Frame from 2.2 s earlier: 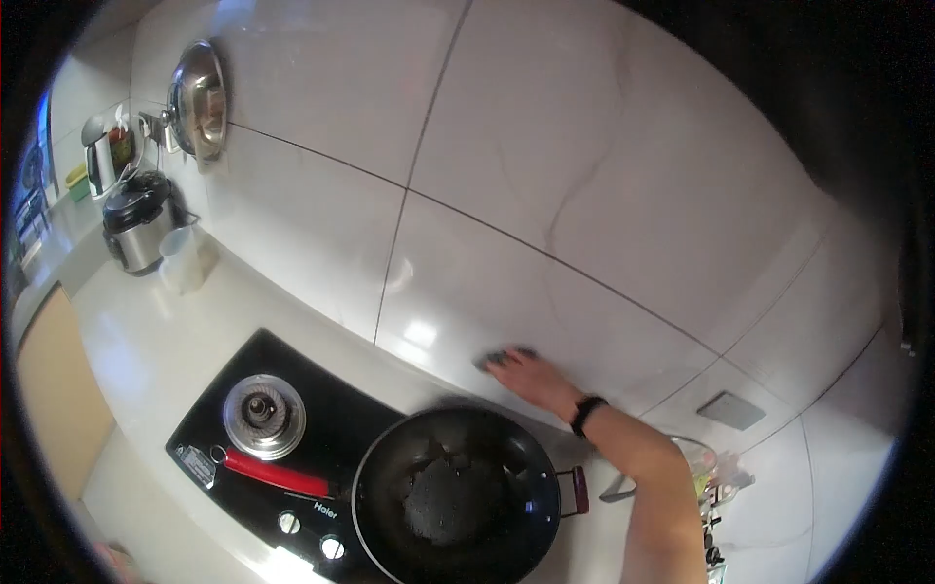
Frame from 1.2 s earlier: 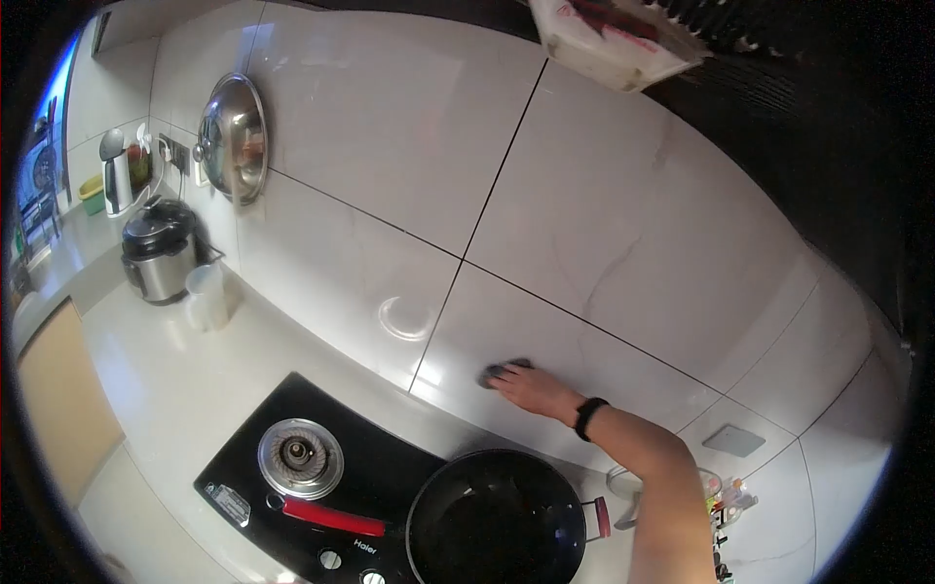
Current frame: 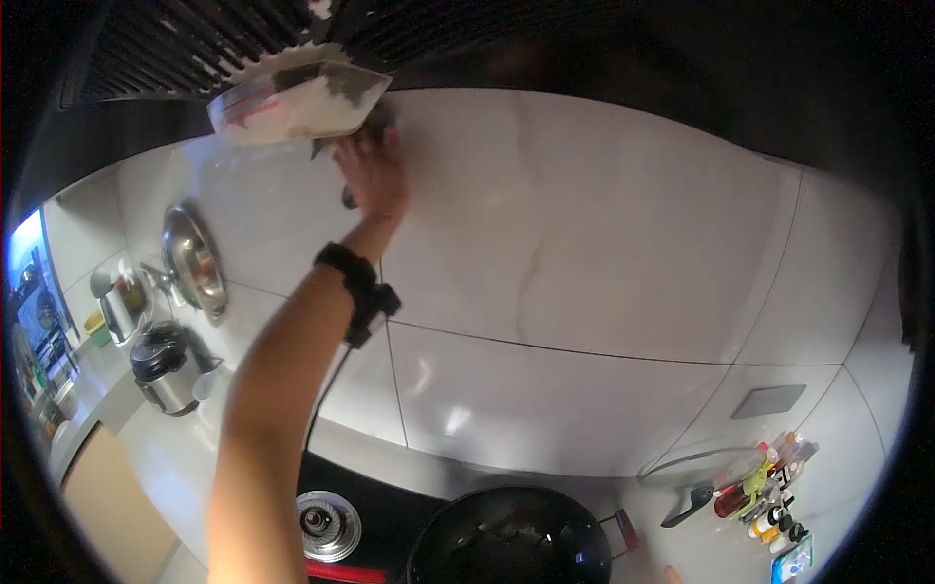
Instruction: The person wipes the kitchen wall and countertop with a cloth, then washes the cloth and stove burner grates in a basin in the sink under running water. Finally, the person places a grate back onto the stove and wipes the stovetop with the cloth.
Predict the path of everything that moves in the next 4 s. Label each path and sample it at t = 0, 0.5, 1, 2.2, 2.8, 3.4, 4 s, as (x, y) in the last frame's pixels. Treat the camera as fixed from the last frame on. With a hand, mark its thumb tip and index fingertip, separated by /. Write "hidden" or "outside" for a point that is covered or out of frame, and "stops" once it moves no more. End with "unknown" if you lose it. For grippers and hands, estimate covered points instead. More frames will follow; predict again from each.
gray cleaning cloth: (365, 139) (403, 289) (437, 397) (422, 446) (452, 405) (638, 288) (538, 458)

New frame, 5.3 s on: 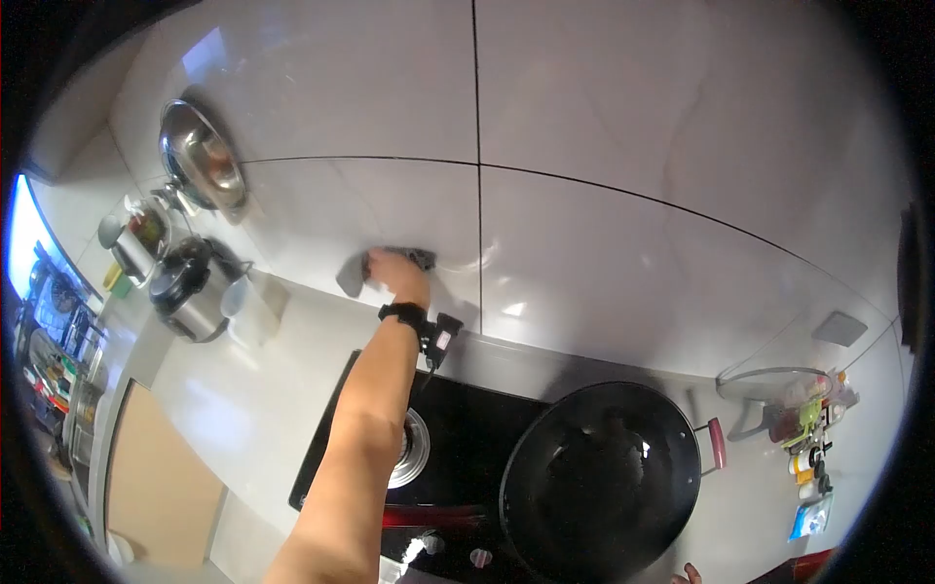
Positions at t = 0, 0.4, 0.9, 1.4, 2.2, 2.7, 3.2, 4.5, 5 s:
gray cleaning cloth: (377, 266) (454, 298) (491, 304) (417, 340) (519, 356) (521, 352) (523, 348) (620, 371) (424, 328)
left hand: (394, 251)/(385, 255) (458, 318)/(452, 309) (465, 285)/(482, 287) (418, 332)/(408, 328) (519, 375)/(519, 375) (594, 387)/(613, 381) (504, 364)/(531, 365) (602, 378)/(614, 370) (411, 335)/(419, 327)
right hand: outside/(686, 566) outside/(682, 561) (650, 583)/(663, 557) outside outside/(643, 580) outside outside/(634, 583) outside outside/(610, 576)

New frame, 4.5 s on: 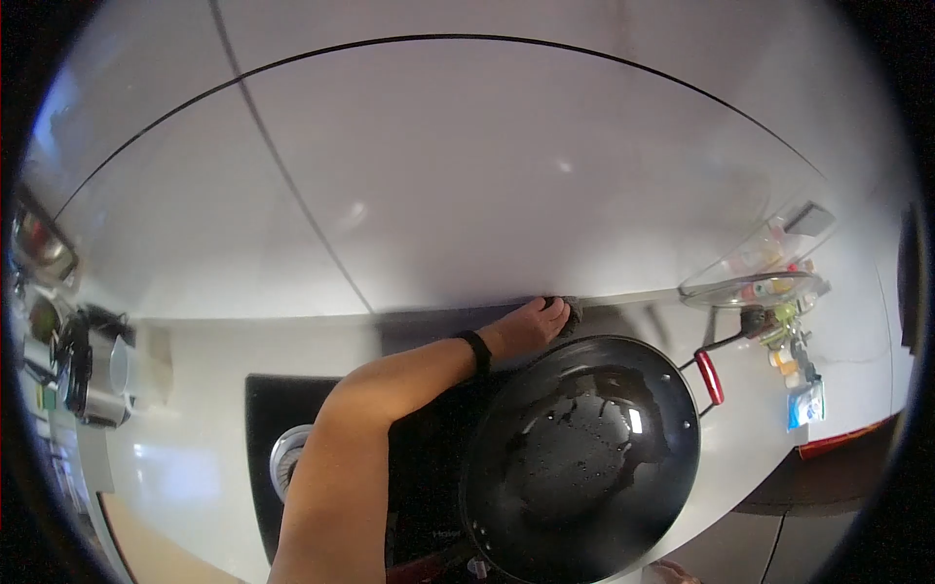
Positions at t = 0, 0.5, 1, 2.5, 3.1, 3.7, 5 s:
gray cleaning cloth: (567, 312) (302, 331) (256, 346) (439, 460) (386, 398) (449, 491) (466, 519)
left hand: (545, 327)/(558, 313) (291, 345)/(296, 333) (252, 355)/(248, 354) (414, 462)/(439, 458) (366, 411)/(381, 399) (423, 499)/(447, 490) (497, 532)/(478, 514)
right hand: outside/(660, 568) (630, 580)/(630, 558) outside/(664, 576) outside/(652, 573) outside outside outside

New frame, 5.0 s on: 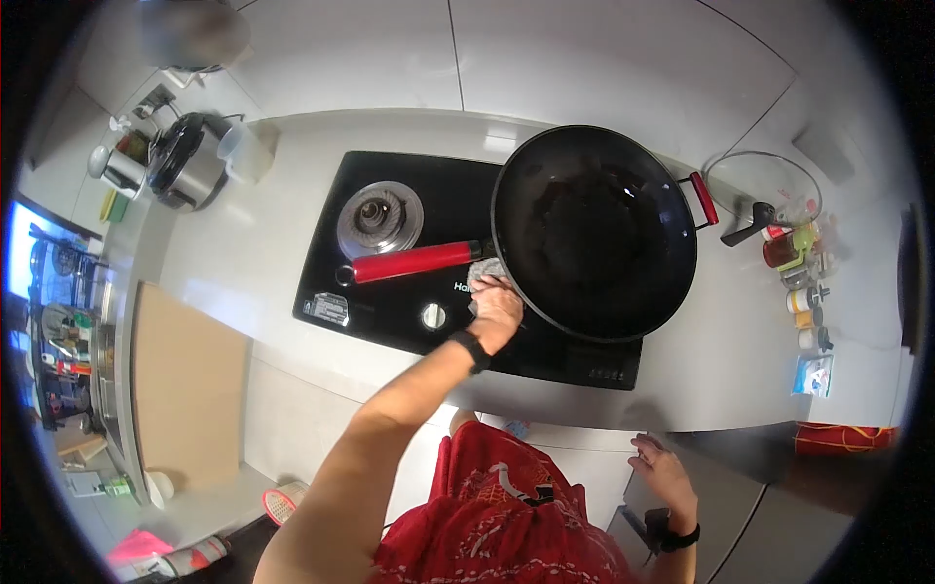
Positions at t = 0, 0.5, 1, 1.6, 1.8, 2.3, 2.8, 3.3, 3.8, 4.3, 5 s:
gray cleaning cloth: (486, 276) (525, 331) (488, 348) (550, 333) (553, 363) (568, 390) (595, 350) (615, 318) (501, 360) (478, 353) (380, 334)
left hand: (508, 298)/(497, 277) (528, 359)/(527, 336) (485, 373)/(483, 350) (567, 351)/(564, 334) (544, 389)/(551, 370) (559, 390)/(580, 393) (479, 427)/(479, 415) (474, 434)/(475, 424) (457, 443)/(459, 431) (362, 437)/(366, 428) (324, 437)/(330, 430)
right hand: (633, 463)/(637, 444) (647, 472)/(651, 453) (644, 483)/(648, 464) (636, 492)/(639, 474) (617, 479)/(619, 461) (553, 416)/(565, 383) (616, 322)/(615, 319) (600, 328)/(600, 312) (503, 376)/(505, 354) (471, 370)/(475, 352) (379, 352)/(381, 330)

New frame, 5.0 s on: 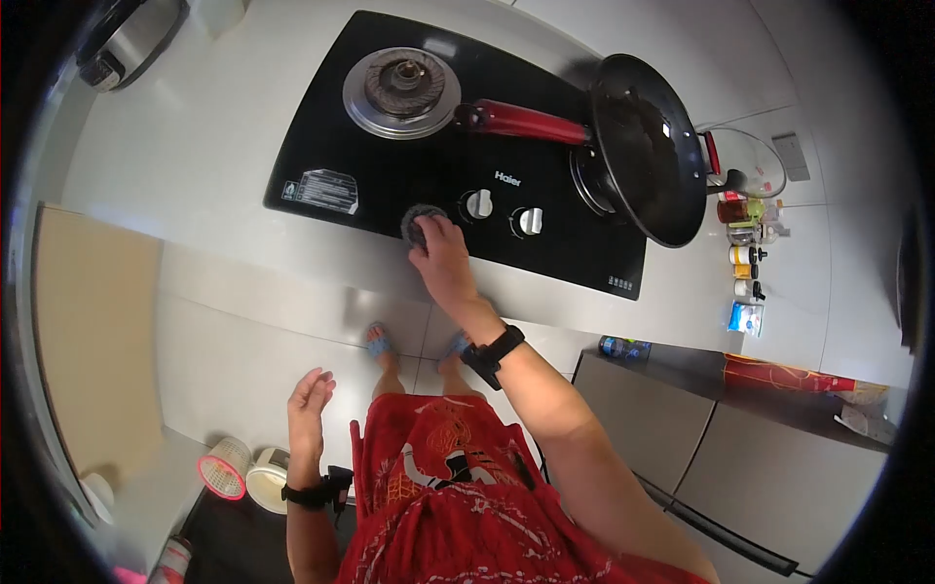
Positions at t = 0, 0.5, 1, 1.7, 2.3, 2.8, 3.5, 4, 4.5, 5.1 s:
gray cleaning cloth: (421, 223) (462, 220) (469, 164) (498, 237) (425, 210) (310, 125) (309, 241) (578, 310) (611, 322) (397, 266)
left hand: (323, 382)/(324, 370) (297, 381)/(300, 372) (291, 377)/(294, 368) (308, 375)/(307, 364) (287, 386)/(287, 375) (261, 419)/(259, 409) (294, 435)/(286, 422) (399, 458)/(388, 444) (359, 472)/(348, 459) (182, 441)/(178, 430)
right hand: (417, 248)/(421, 218) (490, 211)/(476, 190) (484, 169)/(475, 159) (502, 247)/(501, 250) (421, 221)/(426, 196) (304, 142)/(310, 117) (314, 262)/(311, 236) (572, 319)/(582, 308) (629, 314)/(615, 307) (406, 253)/(391, 247)

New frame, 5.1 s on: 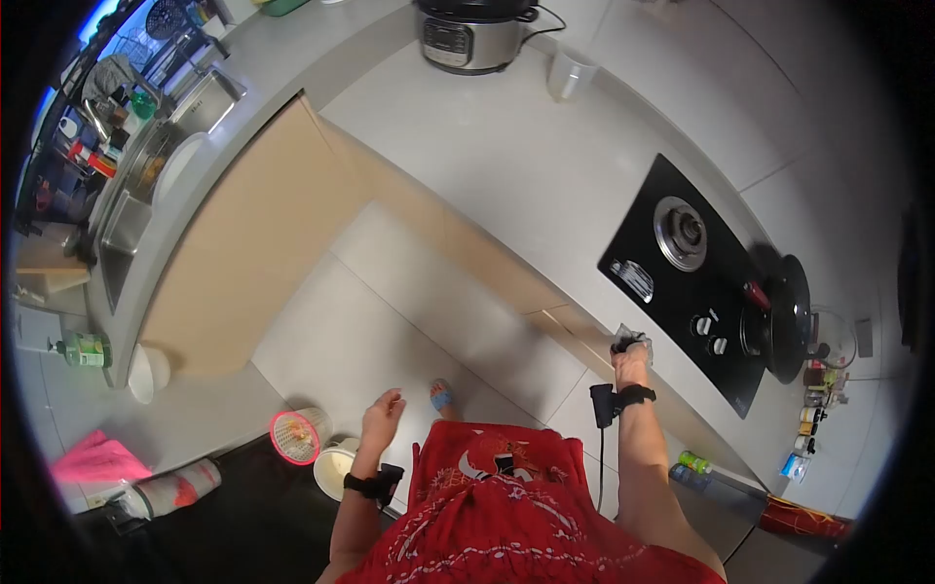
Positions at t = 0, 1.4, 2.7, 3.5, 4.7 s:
gray cleaning cloth: (631, 345) (591, 208) (674, 149) (567, 73) (630, 88)
translucent plastic measuring cup: (570, 74) (570, 74) (573, 68) (457, 85) (465, 82)
left hand: (401, 402)/(396, 390) (360, 141)/(365, 137) (583, 77)/(574, 86) (448, 81)/(443, 94) (451, 75)/(446, 88)
right hand: (641, 339)/(632, 331) (580, 205)/(602, 209) (670, 144)/(678, 149) (552, 70)/(563, 68) (628, 93)/(631, 86)

